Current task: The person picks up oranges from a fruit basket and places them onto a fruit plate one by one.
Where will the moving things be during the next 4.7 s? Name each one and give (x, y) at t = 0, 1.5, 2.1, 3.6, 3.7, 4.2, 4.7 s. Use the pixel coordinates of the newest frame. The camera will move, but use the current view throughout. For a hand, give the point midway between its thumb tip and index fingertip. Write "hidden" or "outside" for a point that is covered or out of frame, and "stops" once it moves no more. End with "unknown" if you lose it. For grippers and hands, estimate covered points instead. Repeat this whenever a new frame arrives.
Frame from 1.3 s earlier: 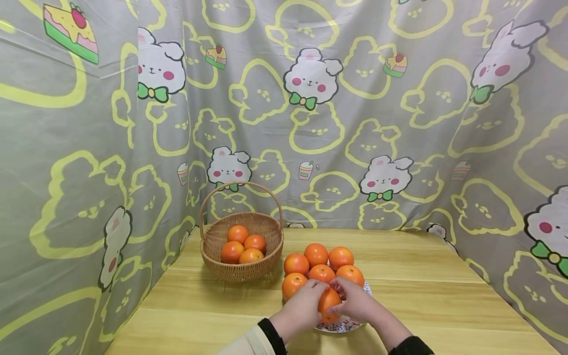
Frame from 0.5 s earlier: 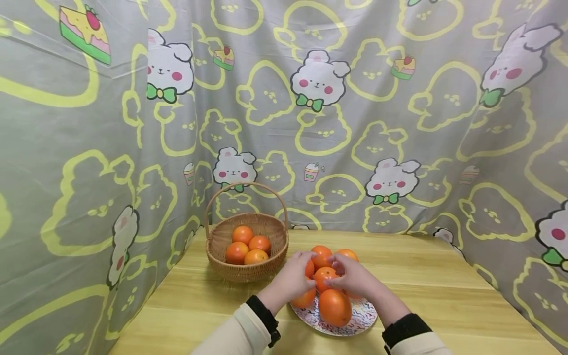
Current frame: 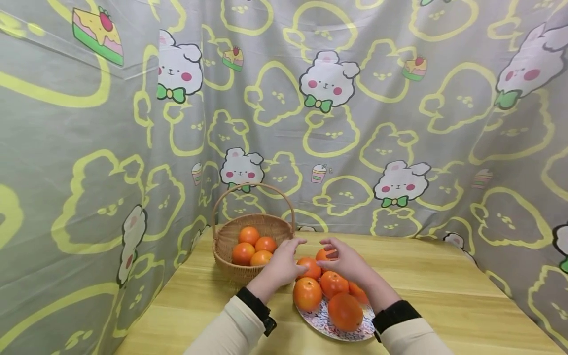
yellowish orange: (261, 260) (261, 260) (266, 260) (266, 247) (267, 246) (278, 244) (296, 247)
left hand: (313, 255) (267, 243) (272, 258) (276, 244) (277, 243) (285, 241) (303, 245)
right hand: (323, 254) (281, 237) (282, 238) (281, 245) (280, 244) (288, 242) (306, 246)

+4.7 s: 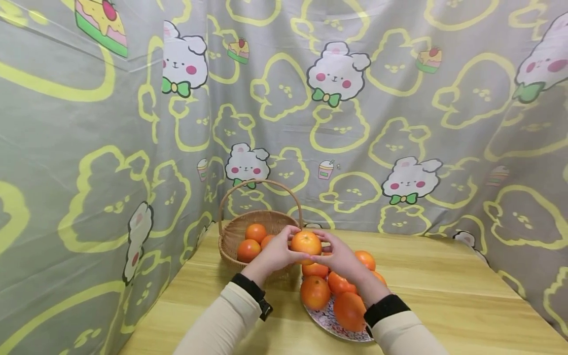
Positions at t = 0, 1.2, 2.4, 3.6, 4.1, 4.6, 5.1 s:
yellowish orange: (305, 247) (378, 283) (380, 312) (374, 309) stops
left hand: (312, 244) (389, 285) (395, 309) (388, 295) (372, 273) (332, 249) (296, 237)
right hand: (315, 245) (393, 285) (395, 309) (395, 297) (381, 275) (339, 247) (301, 237)

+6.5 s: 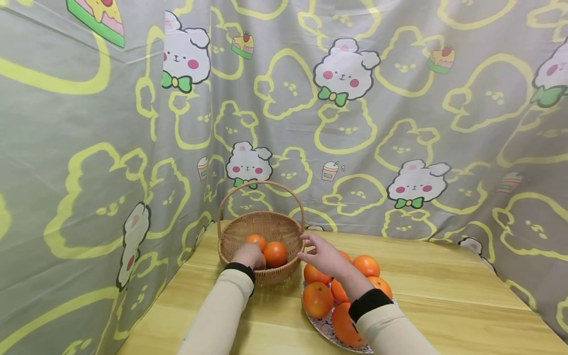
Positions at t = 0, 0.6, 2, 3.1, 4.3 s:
orange: (257, 260) (275, 253) (319, 243) (342, 262) (342, 258)
left hand: (266, 259) (281, 252) (324, 238) (341, 256) (333, 249)
right hand: (304, 245) (304, 250) (328, 243) (350, 260) (344, 247)

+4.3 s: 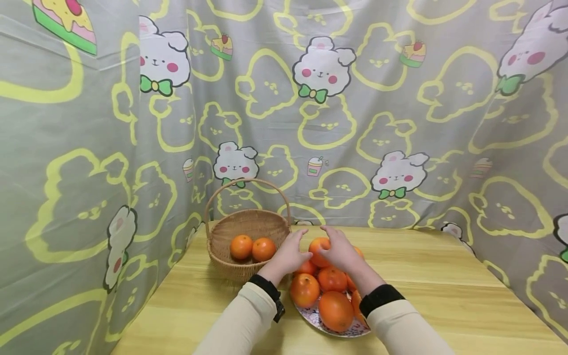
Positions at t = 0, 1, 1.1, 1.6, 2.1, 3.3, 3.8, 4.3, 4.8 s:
reddish orange: (264, 249) (264, 249) (264, 249) (266, 248) (263, 254) (276, 236) (299, 240) (335, 243) (356, 252)
left hand: (316, 241) (271, 228) (270, 230) (272, 246) (272, 254) (283, 229) (307, 236) (343, 240) (362, 249)
right hand: (326, 238) (289, 233) (289, 233) (295, 236) (295, 238) (285, 235) (305, 239) (343, 242) (366, 251)

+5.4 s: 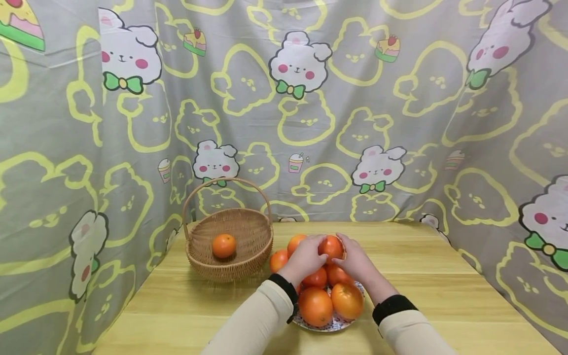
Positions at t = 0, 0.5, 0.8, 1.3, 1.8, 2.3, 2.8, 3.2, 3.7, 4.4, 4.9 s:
small orange: (224, 247) (224, 247) (224, 247) (224, 247) (224, 247) (224, 247) (225, 245) (242, 251) (243, 257) (247, 237) (268, 235)
left hand: (334, 247) (335, 248) (333, 245) (315, 236) (279, 231) (239, 225) (233, 241) (245, 252) (251, 257) (256, 235) (275, 233)
right hand: (342, 247) (342, 248) (339, 244) (324, 236) (291, 228) (263, 232) (262, 233) (262, 235) (262, 243) (260, 241) (276, 234)

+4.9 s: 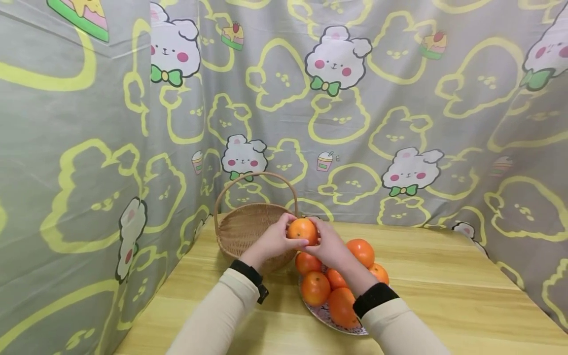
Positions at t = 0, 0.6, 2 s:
small orange: (302, 234) (344, 254) (363, 277)
left hand: (309, 233) (350, 251) (368, 274)
right hand: (309, 233) (352, 253) (372, 278)

